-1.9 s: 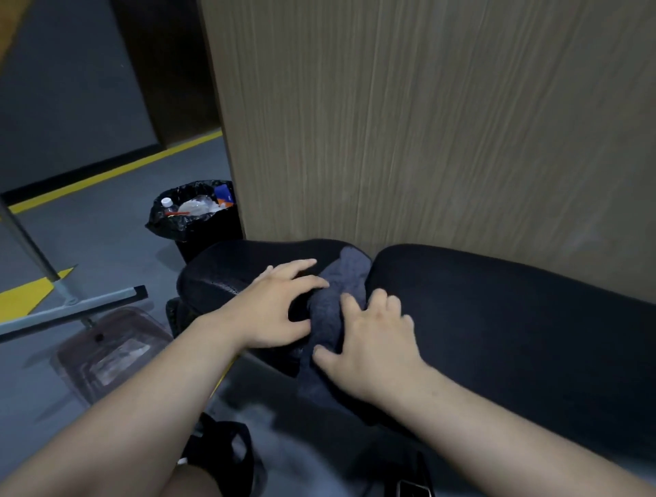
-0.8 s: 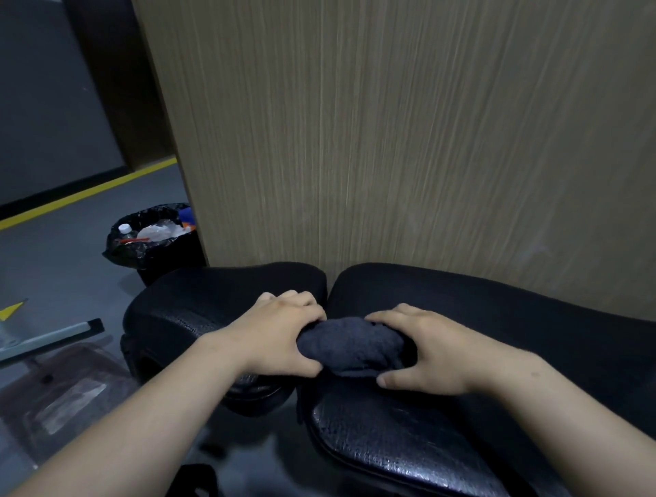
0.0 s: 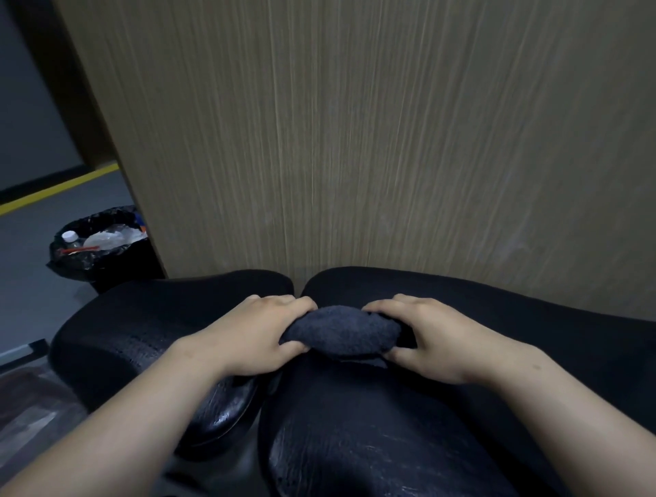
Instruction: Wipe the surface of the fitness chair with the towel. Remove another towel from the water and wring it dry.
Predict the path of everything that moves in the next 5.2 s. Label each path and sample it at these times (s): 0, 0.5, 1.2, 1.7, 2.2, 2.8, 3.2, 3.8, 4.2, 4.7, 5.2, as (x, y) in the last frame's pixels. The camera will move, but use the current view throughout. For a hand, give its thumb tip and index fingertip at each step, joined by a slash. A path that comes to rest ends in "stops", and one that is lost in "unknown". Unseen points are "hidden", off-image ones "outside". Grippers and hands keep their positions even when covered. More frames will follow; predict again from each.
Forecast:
blue-gray towel: (341, 331) (232, 304) (149, 314) (152, 350) hidden hidden hidden hidden hidden hidden hidden
left hand: (311, 340)/(319, 316) (207, 314)/(217, 285) (121, 318)/(132, 275) (348, 399)/(340, 331) outside/(579, 421) outside unknown
right hand: (381, 347)/(359, 304) (276, 319)/(259, 287) (185, 347)/(212, 272) outside/(408, 385) outside/(631, 463) unknown

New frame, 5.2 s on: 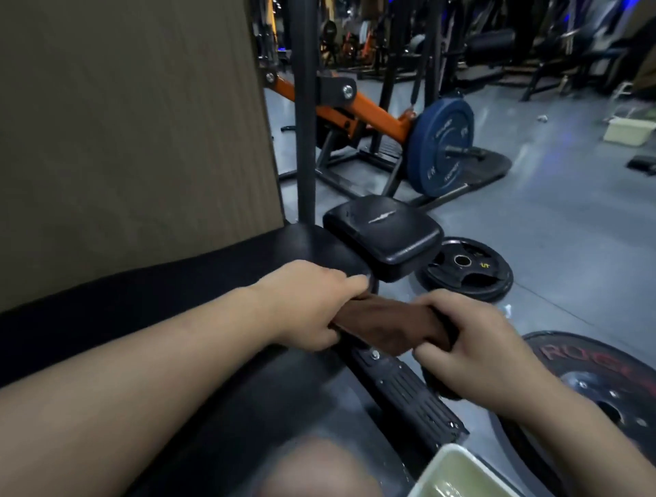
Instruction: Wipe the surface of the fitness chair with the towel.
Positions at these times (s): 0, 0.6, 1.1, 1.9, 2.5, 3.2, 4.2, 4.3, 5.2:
brown towel: (395, 324) (221, 281) (184, 284) (218, 294) (244, 291) (351, 235) (357, 209) (376, 205) (368, 249)
left hand: (345, 328)/(351, 303) (193, 295)/(211, 240) (140, 332)/(125, 310) (162, 323)/(146, 307) (180, 319)/(170, 296) (342, 249)/(327, 235) (356, 259)/(322, 239) stops
right hand: (423, 345)/(406, 320) (247, 281)/(245, 274) (212, 287)/(247, 264) (216, 323)/(214, 251) (245, 297)/(239, 280) (353, 240)/(340, 221) (354, 210)/(354, 198) (367, 207)/(370, 199) (370, 255)/(366, 233)

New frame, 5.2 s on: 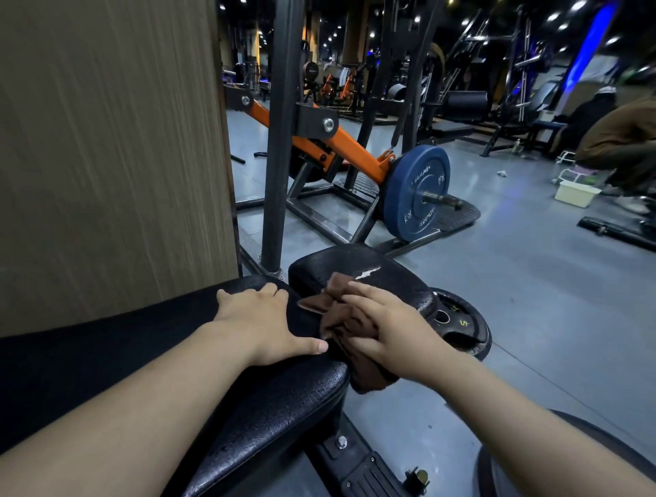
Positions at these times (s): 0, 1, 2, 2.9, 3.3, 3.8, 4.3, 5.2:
brown towel: (346, 326) (299, 261) (297, 260) (371, 257) (393, 271) (363, 294) (313, 275) (280, 300)
left hand: (331, 344)/(283, 306) (331, 342)/(280, 297) (333, 342)/(283, 295) (333, 342)/(285, 292) (335, 340)/(286, 290) (334, 344)/(284, 300) (329, 337)/(280, 296) (218, 365)/(193, 318)
right hand: (349, 337)/(343, 299) (284, 257)/(300, 258) (295, 253)/(299, 255) (369, 275)/(359, 256) (401, 302)/(391, 277) (361, 337)/(358, 307) (310, 310)/(300, 299) (268, 292)/(266, 267)

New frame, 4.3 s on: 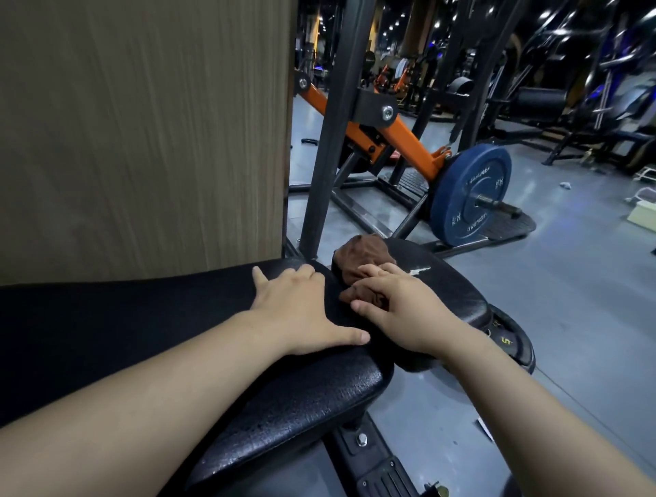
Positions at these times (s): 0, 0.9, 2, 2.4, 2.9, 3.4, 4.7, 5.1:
brown towel: (362, 266) (323, 288) (183, 325) (23, 359) outside outside (115, 427) (303, 346)
left hand: (374, 334)/(324, 283) (261, 344)/(239, 292) outside outside outside unknown
right hand: (355, 303)/(345, 289) (313, 278)/(313, 252) (148, 346)/(190, 287) outside/(34, 300) outside unknown

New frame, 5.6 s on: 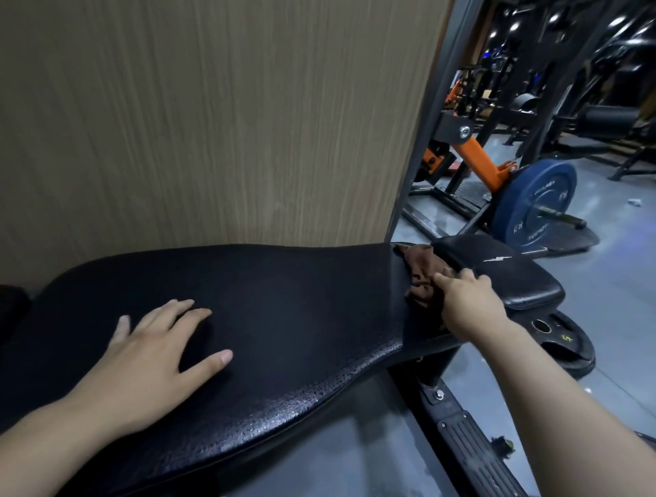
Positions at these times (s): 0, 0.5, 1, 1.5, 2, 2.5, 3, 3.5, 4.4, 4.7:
brown towel: (425, 277) (384, 281) (386, 281) (401, 272) (404, 251) (379, 247) (286, 254) (196, 258) (7, 318) outside
left hand: (223, 352)/(212, 304) (262, 338)/(245, 293) (332, 299)/(310, 265) (346, 315)/(326, 278) (358, 305)/(342, 266) (361, 285)/(347, 255) (285, 286)/(269, 253) (177, 295)/(160, 259) outside outside
right hand: (452, 296)/(433, 273) (396, 265)/(425, 278) (389, 293)/(386, 269) (404, 286)/(411, 265) (418, 260)/(409, 246) (379, 241)/(379, 235) (283, 247)/(289, 244) (191, 254)/(193, 244) outside/(21, 307) outside

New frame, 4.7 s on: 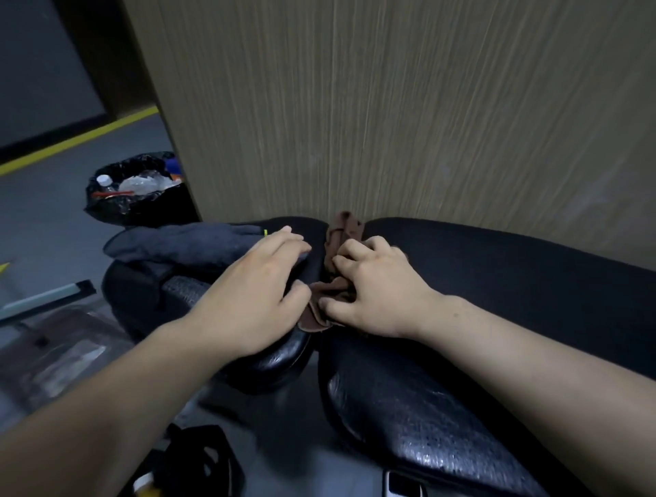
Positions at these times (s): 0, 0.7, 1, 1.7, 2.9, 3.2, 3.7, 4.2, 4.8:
brown towel: (333, 272) (358, 373) (473, 404) outside outside outside outside (607, 323) (392, 293)
left hand: (300, 276)/(311, 240) (311, 343)/(327, 286) (436, 421)/(411, 332) outside/(604, 395) outside/(634, 359) outside/(620, 351) outside/(599, 336) (510, 358)/(467, 290) (306, 273)/(293, 220)
right hand: (319, 299)/(335, 276) (348, 464)/(361, 370) outside/(487, 405) outside outside outside outside (605, 365)/(592, 290) (390, 324)/(377, 274)

